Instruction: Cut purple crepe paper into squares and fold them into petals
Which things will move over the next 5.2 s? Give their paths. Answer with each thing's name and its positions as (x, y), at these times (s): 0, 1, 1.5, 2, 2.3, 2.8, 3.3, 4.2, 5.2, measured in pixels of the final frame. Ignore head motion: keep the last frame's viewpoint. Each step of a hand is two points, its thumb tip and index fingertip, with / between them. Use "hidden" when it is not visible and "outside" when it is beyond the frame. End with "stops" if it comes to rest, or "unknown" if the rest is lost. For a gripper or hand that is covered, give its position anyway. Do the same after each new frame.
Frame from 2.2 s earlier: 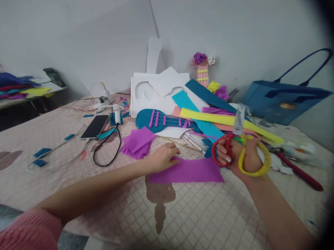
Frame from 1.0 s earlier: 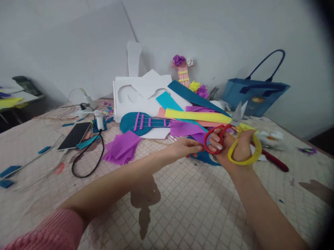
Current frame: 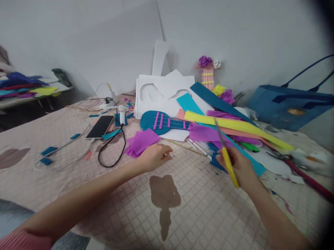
larger teal paper scrap: (49, 151) (49, 151) (49, 151) (49, 151) (49, 151) (47, 145) (46, 139) hidden (49, 154)
small teal paper scrap: (46, 161) (46, 161) (46, 161) (46, 161) (46, 161) (46, 161) (46, 161) (46, 161) (53, 158)
left hand: (170, 158)/(173, 154) (166, 158)/(168, 158) (145, 143)/(148, 143) (144, 140)/(146, 138) (141, 138)/(144, 138) (43, 160)/(55, 157) (51, 143)/(54, 140) unknown

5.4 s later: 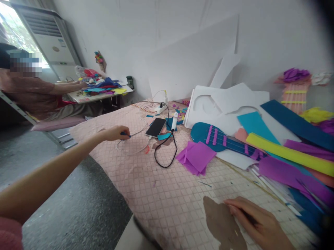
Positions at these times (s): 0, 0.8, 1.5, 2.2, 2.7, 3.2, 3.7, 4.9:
stack of purple paper squares: (196, 158) (196, 158) (196, 158) (196, 158) (203, 157) (203, 158) (201, 159) (207, 160)
larger teal paper scrap: (124, 133) (127, 127) hidden hidden hidden hidden hidden hidden
small teal paper scrap: (127, 135) (132, 129) hidden hidden hidden hidden hidden hidden
left hand: (128, 139)/(127, 138) (131, 132)/(130, 131) (193, 129)/(192, 125) (195, 153)/(192, 147) (193, 169)/(202, 166) (196, 166)/(199, 163) (190, 158)/(196, 159) (202, 157)/(198, 156)

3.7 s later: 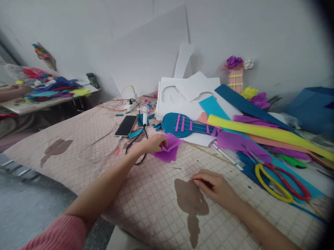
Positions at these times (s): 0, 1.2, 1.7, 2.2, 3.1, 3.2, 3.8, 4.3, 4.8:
short thin wire: (177, 168) (177, 168) (181, 159) (185, 149) hidden hidden hidden hidden hidden
left hand: (161, 149)/(166, 149) (169, 146)/(167, 146) (165, 123)/(163, 135) (182, 140)/(178, 146) (163, 144)/(159, 138) (162, 147)/(159, 138) (166, 148)/(164, 132) (168, 148)/(168, 134) (174, 154)/(181, 139)
right hand: (198, 181)/(192, 182) (198, 182)/(193, 183) (179, 167)/(177, 169) (193, 154)/(190, 155) (189, 156)/(189, 163) (188, 158)/(188, 164) (189, 156)/(189, 162) (190, 155)/(190, 161) (201, 144)/(195, 145)

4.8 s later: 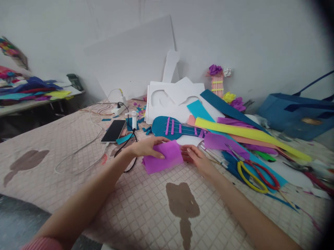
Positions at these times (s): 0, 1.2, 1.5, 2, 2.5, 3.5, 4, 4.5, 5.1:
stack of purple paper squares: (163, 157) (188, 161) (193, 162) (190, 158) (187, 159) (189, 157) stops
purple crepe paper square: hidden (191, 157) (197, 153) (208, 152) (208, 164) (189, 185) (190, 193) (189, 191) (199, 185)
left hand: (165, 158)/(171, 143) (178, 153)/(180, 155) (186, 157)/(189, 154) (198, 184)/(210, 184) (185, 170)/(190, 154) (177, 184)/(182, 186) (179, 202)/(185, 208) (185, 202)/(184, 206) (195, 197)/(195, 199)
right hand: (190, 147)/(184, 148) (199, 164)/(198, 160) (209, 157)/(208, 156) (219, 154)/(221, 154) (213, 182)/(208, 174) (208, 199)/(203, 201) (208, 206)/(201, 211) (199, 204)/(201, 208) (212, 199)/(211, 200)

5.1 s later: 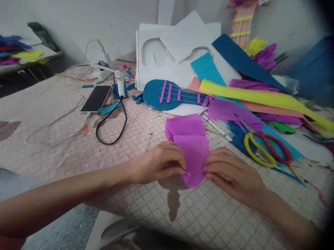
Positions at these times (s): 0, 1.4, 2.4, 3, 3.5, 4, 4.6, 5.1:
left hand: (186, 173)/(185, 175) (188, 170)/(187, 171) (189, 169)/(188, 172) (189, 168)/(189, 171) (189, 169)/(188, 169) (186, 167)/(189, 166) (185, 186)/(193, 181) (182, 193)/(192, 180)
right hand: (207, 174)/(204, 176) (205, 175)/(206, 179) (202, 173)/(204, 176) (202, 172)/(203, 175) (200, 172)/(197, 174) (201, 174)/(193, 178) (201, 176)/(194, 182) (201, 175)/(192, 178)

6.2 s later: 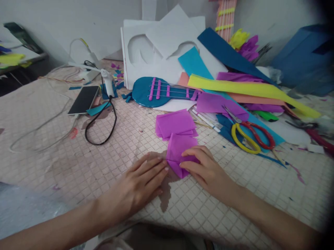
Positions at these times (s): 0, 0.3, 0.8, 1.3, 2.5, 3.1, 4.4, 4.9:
left hand: (161, 189)/(171, 173) (170, 194)/(181, 181) (168, 185)/(176, 172) (170, 186)/(183, 179) (169, 191)/(183, 182) (166, 195)/(182, 185) (178, 201)/(186, 184) (176, 203)/(187, 183)
right hand: (191, 167)/(180, 169) (190, 167)/(181, 169) (190, 167)/(182, 168) (190, 166)/(187, 165) (188, 164)/(189, 167) (189, 164)/(189, 167) (190, 162)/(189, 166) (199, 174)/(190, 171)

